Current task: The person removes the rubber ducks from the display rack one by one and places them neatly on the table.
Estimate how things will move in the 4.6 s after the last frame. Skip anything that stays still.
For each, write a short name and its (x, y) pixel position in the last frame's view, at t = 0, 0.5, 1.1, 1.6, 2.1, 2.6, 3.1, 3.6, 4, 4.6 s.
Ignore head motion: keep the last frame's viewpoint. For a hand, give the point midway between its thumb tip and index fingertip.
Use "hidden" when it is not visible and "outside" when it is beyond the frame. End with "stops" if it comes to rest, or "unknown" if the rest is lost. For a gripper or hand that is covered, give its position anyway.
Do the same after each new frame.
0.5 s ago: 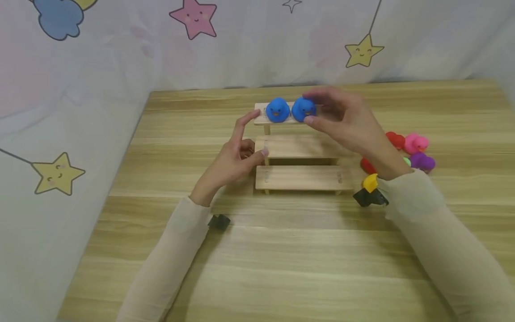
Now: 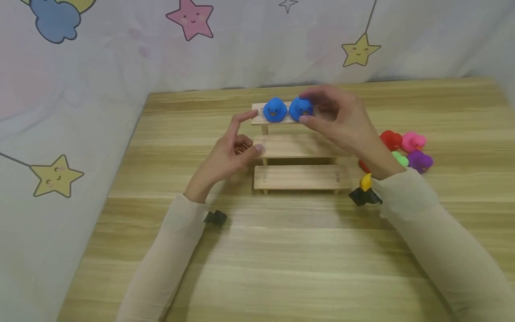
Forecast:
blue rubber duck: (301, 110) (303, 109) (324, 99) (357, 94) (394, 103) (413, 125) (404, 156) (409, 163) (410, 159) (413, 174)
left hand: (256, 131) (253, 119) (253, 112) (253, 111) (254, 110) (253, 111) stops
right hand: (295, 110) (299, 109) (322, 100) (358, 96) (401, 108) (417, 128) (407, 155) (411, 163) (410, 161) (407, 175)

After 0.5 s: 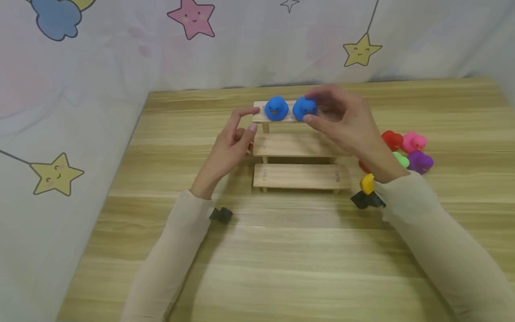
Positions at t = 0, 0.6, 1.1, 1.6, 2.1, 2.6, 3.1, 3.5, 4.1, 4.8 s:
blue rubber duck: (305, 109) (326, 99) (359, 94) (397, 103) (415, 125) (406, 156) (410, 163) (411, 160) (414, 174) (405, 184)
right hand: (300, 109) (324, 100) (361, 96) (403, 108) (419, 128) (408, 156) (412, 163) (411, 161) (408, 175) (399, 186)

